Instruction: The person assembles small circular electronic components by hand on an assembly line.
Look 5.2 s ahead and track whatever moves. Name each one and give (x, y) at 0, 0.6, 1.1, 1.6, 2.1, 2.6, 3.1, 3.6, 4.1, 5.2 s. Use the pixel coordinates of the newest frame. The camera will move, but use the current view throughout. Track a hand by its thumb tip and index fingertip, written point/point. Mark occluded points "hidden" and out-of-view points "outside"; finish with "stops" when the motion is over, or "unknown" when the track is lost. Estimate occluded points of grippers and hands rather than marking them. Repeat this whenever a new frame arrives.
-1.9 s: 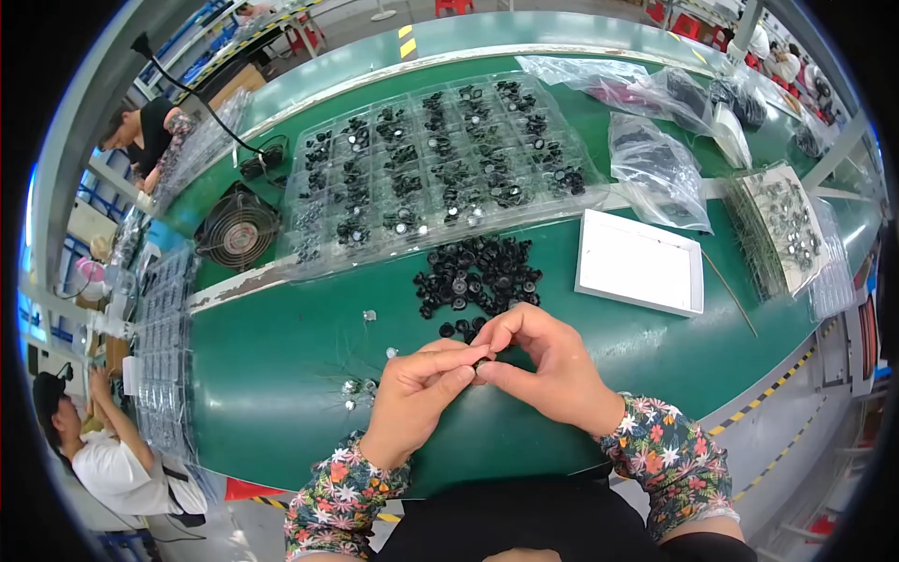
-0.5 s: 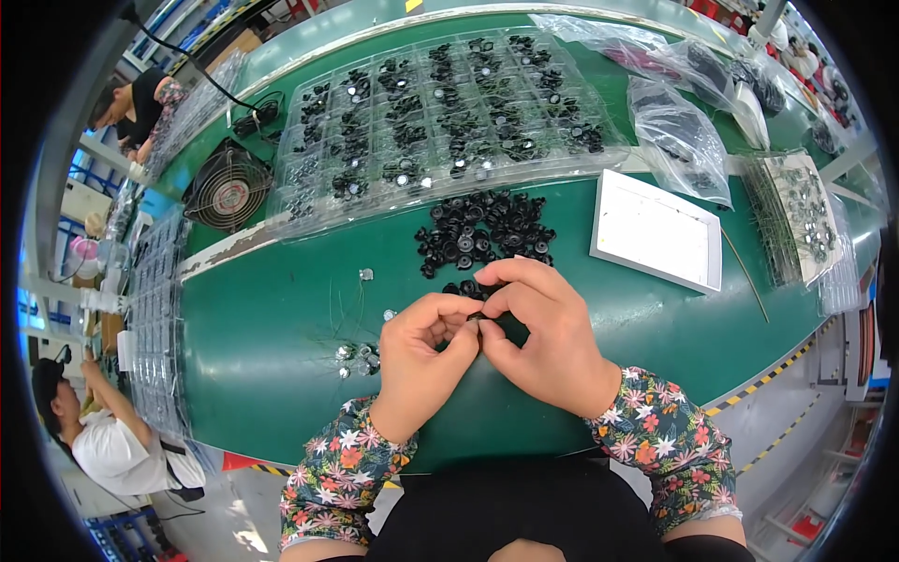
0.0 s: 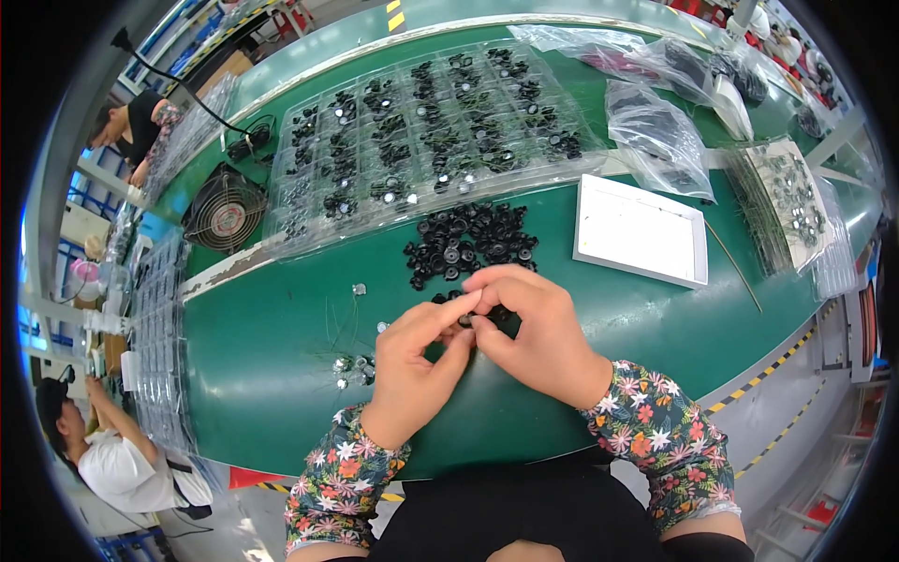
black round cap with wired silver speaker: (466, 320) (454, 318) (484, 371) (493, 375) stops
small silver speaker disc with wires: (382, 327) (382, 327) (382, 327) (386, 328) (390, 328) (462, 346) (468, 345) (471, 338) (443, 324) (489, 308)
left hand: (472, 329)/(481, 296) (464, 334)/(467, 299) (499, 382)/(505, 364) (434, 332)/(433, 321) (400, 328)/(397, 322) (464, 353)/(464, 332) (473, 353)/(472, 335) (471, 348)/(474, 333) (436, 328)/(447, 311) (436, 316)/(434, 293)
right hand: (488, 320)/(497, 310) (490, 326)/(489, 319) (585, 331)/(580, 326) (556, 304)/(551, 288) (497, 329)/(497, 320) (482, 347)/(476, 336) (487, 346)/(486, 339) (486, 340)/(491, 337) (641, 235)/(651, 236) (514, 317)/(511, 300)

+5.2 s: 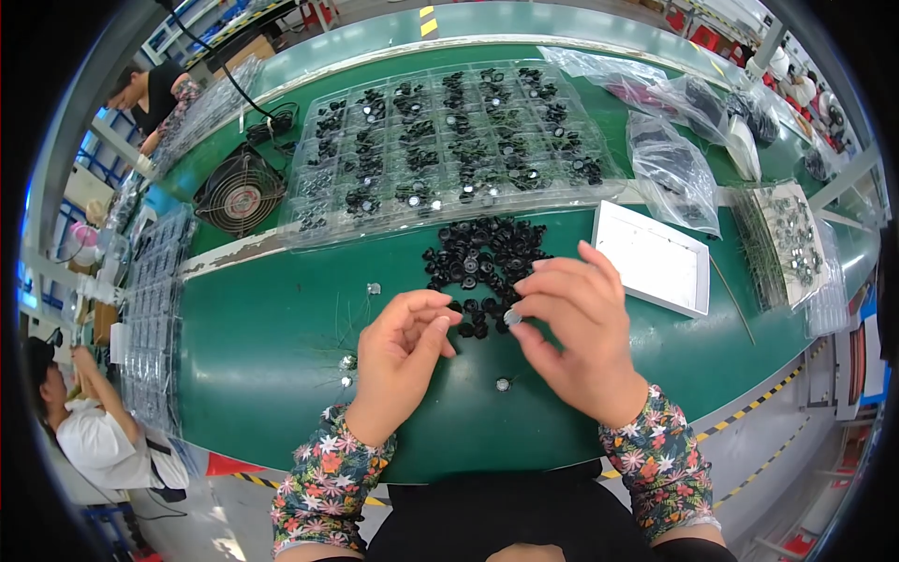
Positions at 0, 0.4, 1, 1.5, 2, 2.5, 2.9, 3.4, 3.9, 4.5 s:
small silver speaker disc with wires: (513, 318) (519, 315) (487, 340) (483, 339) (483, 340) (482, 341) (477, 345) (479, 346) (483, 346) (486, 342)
black round plastic cap: hidden (462, 329) (467, 331) (472, 332) (477, 335) (478, 338) (476, 343) (479, 346) (483, 344) (486, 340)
left hand: (452, 322)/(451, 298) (464, 341)/(466, 320) (454, 335)/(474, 310) (462, 341)/(480, 314) (470, 348)/(479, 319) (472, 354)/(484, 325) (471, 354)/(482, 333) (474, 353)/(485, 333) (478, 359)/(491, 329) (483, 361)/(492, 328)
right hand: (529, 329)/(531, 311) (537, 325)/(541, 310) (502, 351)/(505, 333) (500, 349)/(506, 333) (499, 348)/(507, 334) (500, 352)/(505, 339) (496, 357)/(498, 343) (487, 359)/(501, 339) (494, 353)/(502, 336) (491, 345)/(500, 333)

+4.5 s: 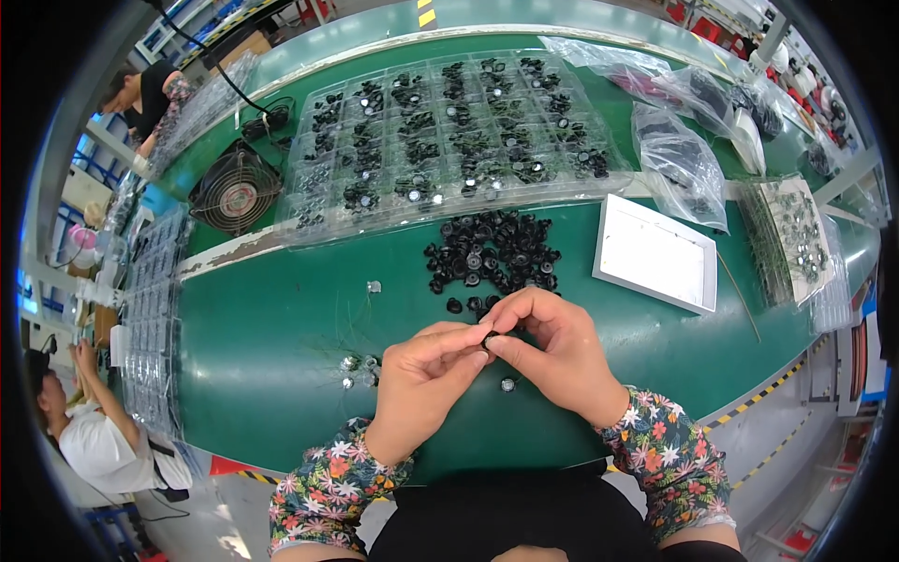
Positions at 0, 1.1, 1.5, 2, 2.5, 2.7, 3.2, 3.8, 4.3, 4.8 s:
small silver speaker disc with wires: (490, 341) (480, 329) (484, 334) (483, 337) (482, 337) (478, 331) (474, 328) (466, 329) (499, 365) (501, 372)
black round plastic cap: (490, 340) (480, 328) (484, 333) (483, 335) (482, 337) (478, 331) (476, 328) (469, 329) (498, 365) (501, 372)
left hand: (487, 361)/(496, 328) (471, 339)/(479, 312) (484, 345)/(489, 322) (482, 341)/(486, 326) (481, 341)/(485, 324) (481, 339)/(493, 311) (478, 343)/(484, 310) (474, 344)/(478, 310) (505, 377)/(506, 353) (486, 364)/(492, 344)
right hand: (495, 345)/(505, 332) (495, 337)/(497, 321) (496, 341)/(500, 327) (498, 338)/(503, 330) (496, 340)/(505, 334) (496, 335)/(501, 324) (507, 333)/(503, 322) (512, 341)/(512, 331) (610, 311)/(601, 298) (552, 376)/(535, 370)

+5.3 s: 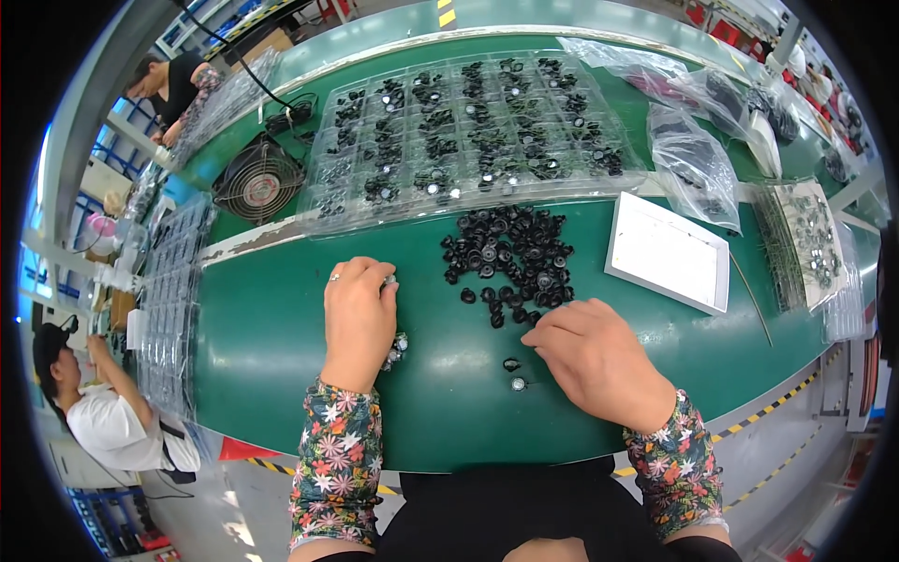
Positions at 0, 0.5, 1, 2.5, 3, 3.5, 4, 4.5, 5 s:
small silver speaker disc with wires: (391, 281) (421, 283) (447, 306) (467, 320) (471, 324) (472, 325) (479, 326) (450, 306) (459, 304)
small silver speaker disc with wires: (391, 281) (419, 283) (446, 306) hidden (395, 302) stops
left hand: (396, 286)/(395, 271) (423, 291)/(422, 279) (453, 313)/(452, 296) (473, 335)/(472, 309) (478, 335)/(473, 317) (480, 336)/(477, 318) (483, 337)/(482, 319) (449, 318)/(457, 293) (451, 303)/(468, 299)
right hand: (558, 354)/(544, 346) (495, 324)/(489, 310) (469, 307)/(474, 306) (491, 326)/(493, 321) (494, 330)/(496, 324) (497, 328)/(499, 325) (496, 330)/(510, 327) (661, 239)/(665, 241) (595, 260)/(588, 247)

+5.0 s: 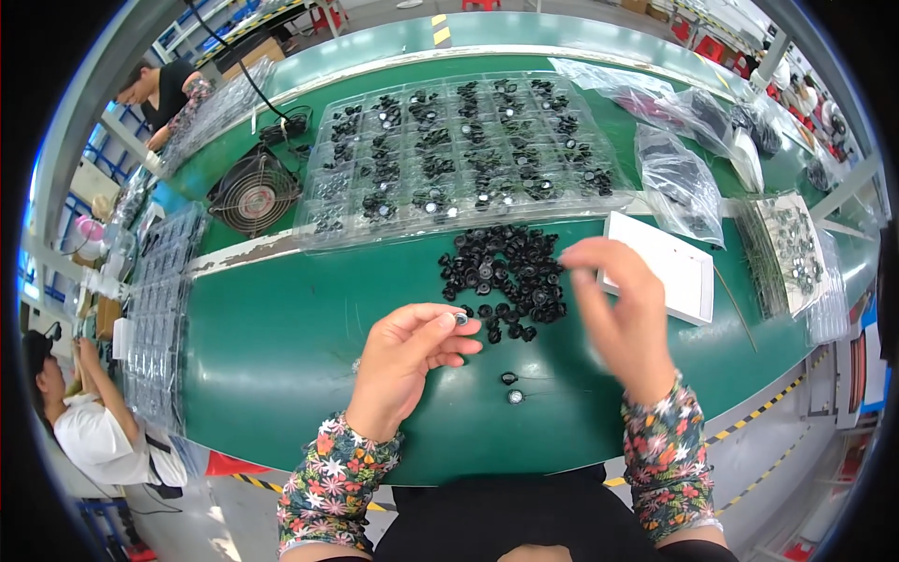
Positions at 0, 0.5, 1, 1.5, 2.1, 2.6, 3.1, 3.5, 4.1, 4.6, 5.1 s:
small silver speaker disc with wires: (459, 319) (481, 337) (530, 295) (524, 305) (498, 336) (495, 340) (493, 341) (494, 342) (494, 347) (493, 349) (498, 353)
black round plastic cap: hidden hidden hidden (490, 330) (483, 336) (489, 336) (488, 337) (490, 339) (491, 345) (492, 347) (498, 350)
left hand: (449, 318)/(466, 314) (468, 332)/(483, 327) (475, 336)/(477, 313) (496, 343)/(494, 327) (474, 343)/(492, 313) (477, 344)/(490, 323) (477, 345)/(491, 323) (479, 349)/(493, 325) (485, 353)/(499, 330) (486, 354)/(503, 333) (488, 356)/(505, 338)
right hand: (589, 276)/(583, 263) (502, 343)/(496, 325) (549, 306)/(552, 293) (542, 317)/(548, 301) (515, 346)/(516, 328) (513, 350)/(516, 332) (510, 349)/(514, 334) (509, 352)/(515, 335) (510, 355)/(515, 339) (511, 357)/(510, 345) (507, 364)/(513, 342)

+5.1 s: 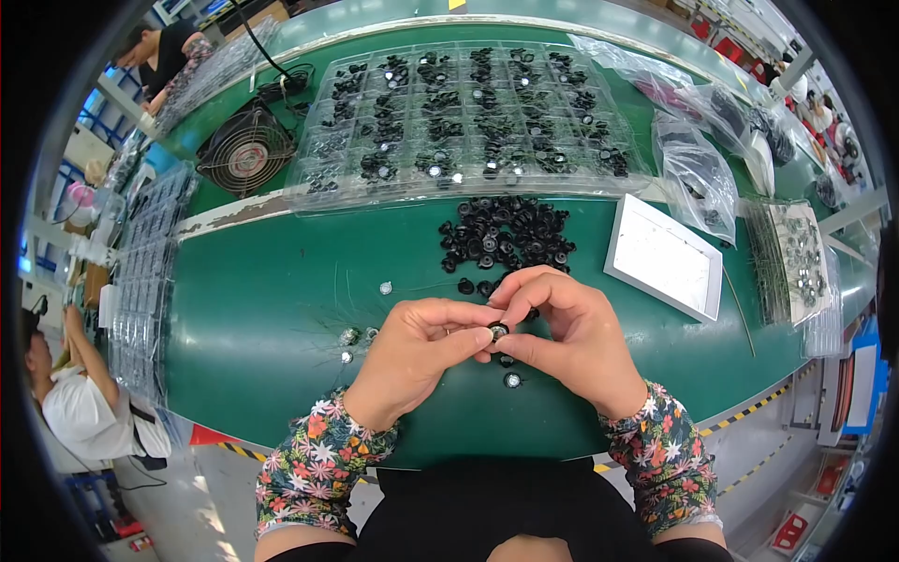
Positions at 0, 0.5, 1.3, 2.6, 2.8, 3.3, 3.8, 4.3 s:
small silver speaker disc with wires: (499, 333) (500, 333) (488, 310) (479, 298) (478, 296) (475, 299) (485, 316) (482, 317)
black round plastic cap: (499, 330) (500, 332) (488, 310) (482, 298) (481, 296) (478, 300) (485, 316) (482, 317)
left hand: (488, 335)/(506, 318) (492, 339)/(508, 317) (485, 326)/(497, 297) (476, 311)/(489, 283) (476, 310)/(488, 282) (471, 311)/(487, 276) (486, 325)/(501, 298) (482, 318)/(491, 306)
right hand: (508, 345)/(516, 323) (511, 345)/(524, 322) (506, 314)/(513, 299) (517, 310)/(519, 303) (516, 320)/(517, 312) (517, 320)/(520, 314) (507, 326)/(516, 311) (497, 323)/(510, 318)

